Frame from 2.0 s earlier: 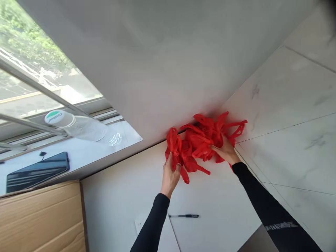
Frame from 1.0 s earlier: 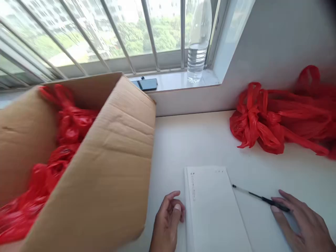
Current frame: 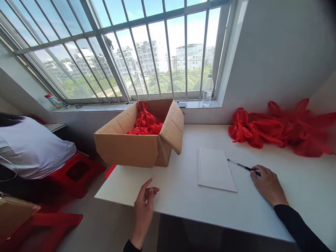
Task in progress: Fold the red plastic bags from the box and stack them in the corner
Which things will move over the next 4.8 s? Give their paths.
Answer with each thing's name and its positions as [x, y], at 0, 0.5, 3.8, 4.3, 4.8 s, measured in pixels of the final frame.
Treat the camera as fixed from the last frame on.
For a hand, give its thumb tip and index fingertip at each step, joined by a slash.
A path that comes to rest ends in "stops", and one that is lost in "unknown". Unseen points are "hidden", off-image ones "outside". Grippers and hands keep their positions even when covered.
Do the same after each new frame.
knotted red plastic bag: [241, 126] [241, 126] [231, 131] [208, 156] [210, 166]
left hand: [153, 188]/[152, 181] [158, 183]/[158, 176] unknown
right hand: [253, 174]/[253, 171] [252, 173]/[252, 169] [238, 122]/[236, 123] [224, 143]/[216, 145] [220, 147]/[212, 151]

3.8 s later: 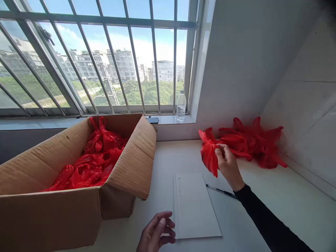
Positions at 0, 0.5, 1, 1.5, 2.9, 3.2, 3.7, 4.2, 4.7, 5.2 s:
knotted red plastic bag: [209, 152] [187, 186] [190, 198] [187, 206] [197, 201] [192, 202] [193, 194] [193, 198] [194, 197] [187, 187]
right hand: [217, 148]/[214, 147] [205, 175]/[196, 176] [200, 180]/[193, 185] [201, 183]/[191, 188] [200, 181]/[196, 180] [194, 189]/[193, 186] [197, 189]/[194, 180] [195, 189]/[194, 183] [197, 189]/[194, 182] [193, 193]/[193, 191]

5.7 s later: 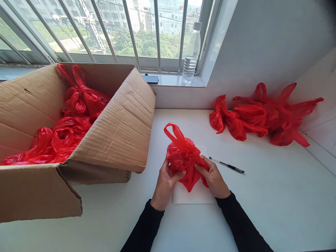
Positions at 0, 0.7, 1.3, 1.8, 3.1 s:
knotted red plastic bag: [184, 160] [181, 162] [182, 164] [185, 166] [185, 172]
left hand: [187, 170]/[181, 154] [180, 167]/[176, 152] [178, 163]/[176, 154] stops
right hand: [196, 164]/[193, 164] [188, 173]/[189, 168] [191, 167]/[190, 166] [192, 166]/[190, 162] [193, 163]/[189, 153]

